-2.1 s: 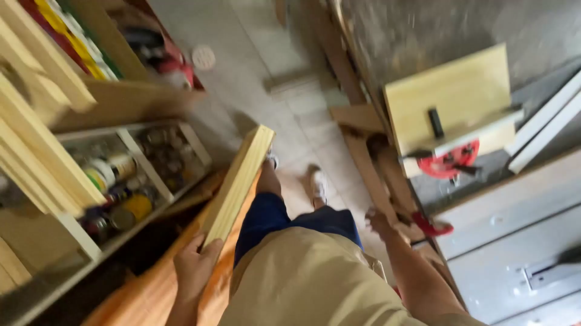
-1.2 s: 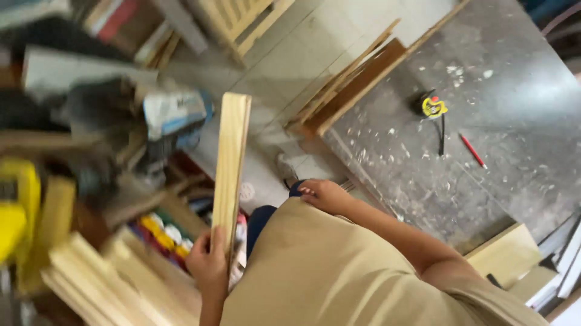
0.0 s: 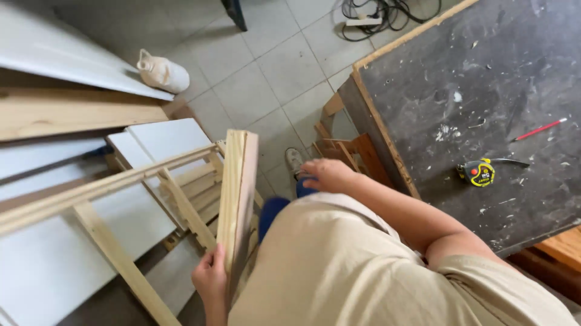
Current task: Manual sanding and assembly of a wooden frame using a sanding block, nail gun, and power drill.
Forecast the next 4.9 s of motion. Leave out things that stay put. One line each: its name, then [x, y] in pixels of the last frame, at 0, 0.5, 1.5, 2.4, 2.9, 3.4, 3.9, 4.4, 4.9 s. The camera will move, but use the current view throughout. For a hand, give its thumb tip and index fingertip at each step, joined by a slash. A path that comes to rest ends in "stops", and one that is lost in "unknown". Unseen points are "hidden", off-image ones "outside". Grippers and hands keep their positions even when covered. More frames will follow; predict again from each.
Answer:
shallow wooden tray frame with brown backing: [236, 208] [215, 25] outside outside outside outside outside outside outside
left hand: [218, 247]/[222, 267] [164, 38]/[159, 57] outside outside outside outside unknown
right hand: [304, 185]/[301, 168] [294, 93]/[303, 82] outside outside outside outside outside unknown

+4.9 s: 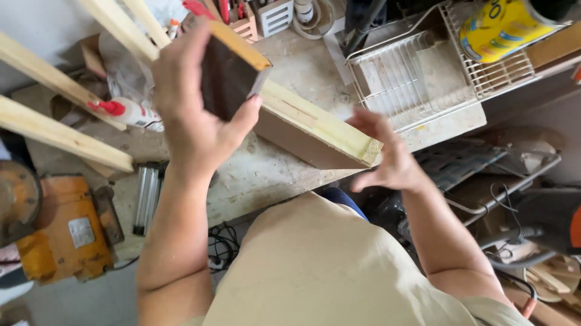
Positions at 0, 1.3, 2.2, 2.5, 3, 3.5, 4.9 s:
shallow wooden tray frame with brown backing: [304, 131] [284, 112] [309, 135] [302, 129] [276, 113] [292, 121] [303, 127]
dark sanding block with orange end: [231, 72] [358, 148] [306, 109] [259, 97] [352, 137] [180, 114] [266, 79]
left hand: [257, 85]/[208, 31] [382, 168]/[370, 123] [330, 123]/[320, 82] [281, 111]/[246, 70] [379, 157]/[368, 109] [196, 105]/[156, 92] [276, 83]/[254, 67]
right hand: [359, 190]/[359, 110] [338, 165]/[344, 155] [332, 164]/[339, 158] [336, 161]/[346, 151] [341, 162]/[347, 152] [343, 158]/[344, 136] [315, 99]/[313, 69]

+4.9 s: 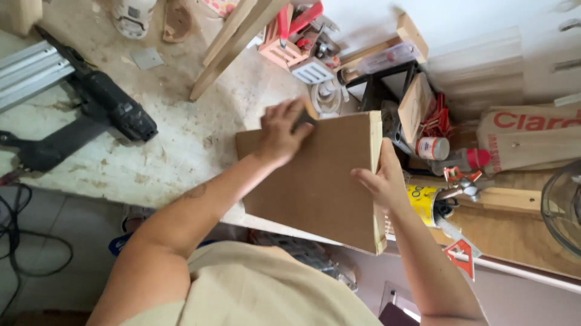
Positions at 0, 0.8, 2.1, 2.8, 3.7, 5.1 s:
shallow wooden tray frame with brown backing: [316, 181] [320, 176] [310, 179] [307, 175] [294, 141] [308, 177]
dark sanding block with orange end: [302, 115] [259, 125] [324, 108] [255, 120] [374, 238] [309, 150]
left hand: [310, 126]/[305, 99] [269, 130]/[257, 110] [338, 115]/[348, 94] [261, 122]/[262, 112] [367, 267]/[383, 220] [305, 169]/[326, 133]
right hand: [348, 172]/[364, 152] [362, 170]/[377, 154] [338, 176]/[349, 150] [340, 173]/[357, 153] [302, 223]/[291, 205] [322, 263]/[322, 223]

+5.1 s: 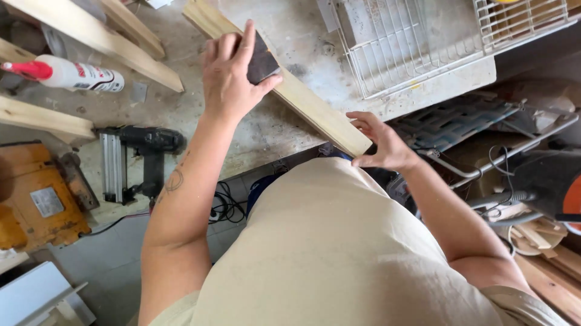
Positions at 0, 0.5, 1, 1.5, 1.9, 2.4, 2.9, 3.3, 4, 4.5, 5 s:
shallow wooden tray frame with brown backing: [283, 86] [307, 85] [332, 86] [314, 68] [317, 65] [306, 65] [249, 91] [214, 58] [217, 65] [184, 68] [228, 98]
dark sanding block with orange end: [257, 59] [288, 38] [250, 26] outside [248, 9] [242, 3] [166, 24] [86, 27] [112, 26] [274, 123] [143, 56]
left hand: [280, 76]/[250, 24] [302, 50]/outside [259, 38]/outside outside [252, 7]/outside [248, 5]/outside [208, 52]/outside [124, 31]/outside [150, 36]/[66, 0] [297, 145]/[296, 95] [160, 58]/[136, 13]
right hand: [356, 164]/[349, 115] [356, 129]/[359, 109] [349, 64]/[351, 51] [335, 7]/outside [354, 14]/outside [346, 26]/outside [220, 97]/[214, 23] [265, 102]/[263, 53] [266, 113]/[258, 78] [261, 156]/[253, 96] [261, 128]/[261, 99]

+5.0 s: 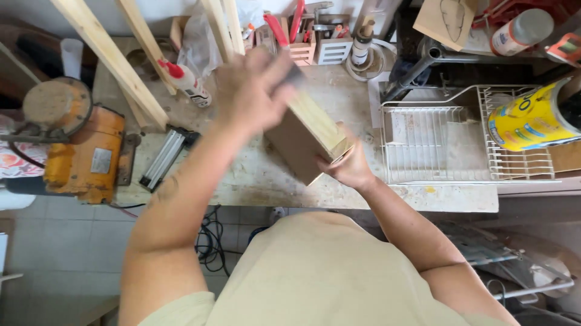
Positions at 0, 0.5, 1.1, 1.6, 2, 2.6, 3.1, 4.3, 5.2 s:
shallow wooden tray frame with brown backing: [304, 127] [304, 132] [316, 123] [335, 152] [333, 148] [328, 124] [327, 138] [338, 146] [335, 126]
dark sanding block with orange end: [283, 74] [274, 80] [289, 97] [267, 131] [266, 129] [361, 147] [296, 77] [340, 122] [396, 186]
left hand: [295, 78]/[292, 53] [284, 91]/[273, 51] [301, 111]/[287, 81] [271, 131]/[260, 106] [274, 129]/[260, 108] [361, 165]/[369, 141] [304, 88]/[298, 67] [349, 122]/[341, 98] [392, 204]/[414, 184]
right hand: [317, 157]/[327, 136] [314, 162]/[323, 143] [336, 152]/[341, 121] [296, 114]/[311, 104] [313, 130]/[320, 116] [361, 176]/[372, 148] [351, 179]/[363, 159] [365, 206]/[376, 201] [373, 200]/[383, 193]

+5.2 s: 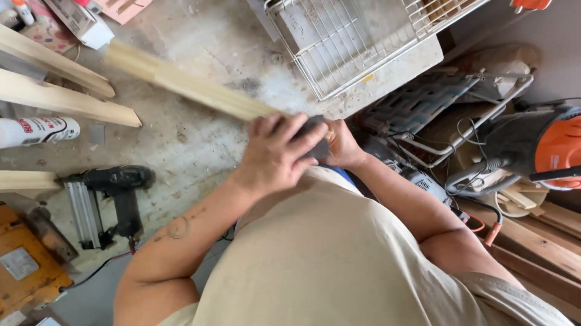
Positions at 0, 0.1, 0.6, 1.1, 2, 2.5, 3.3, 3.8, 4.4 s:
shallow wooden tray frame with brown backing: [218, 95] [229, 109] [223, 109] [220, 103] [224, 122] [246, 120] [252, 117] [251, 122] [238, 111]
dark sanding block with orange end: [310, 139] [230, 83] [201, 78] [295, 121] [168, 129] [187, 139] [180, 149] [181, 147] [180, 115]
left hand: [317, 159]/[326, 128] [233, 79]/[237, 71] [219, 89]/[203, 63] [305, 144]/[308, 109] [188, 133]/[145, 127] [207, 153]/[178, 131] [196, 160]/[165, 146] [199, 156]/[168, 142] [197, 120]/[165, 93]
right hand: [305, 150]/[312, 138] [302, 154]/[306, 144] [302, 153]/[308, 143] [308, 155]/[310, 133] [306, 169]/[315, 148] [316, 170]/[323, 149] [319, 161]/[325, 141] [318, 162]/[320, 140] [307, 154]/[313, 133]

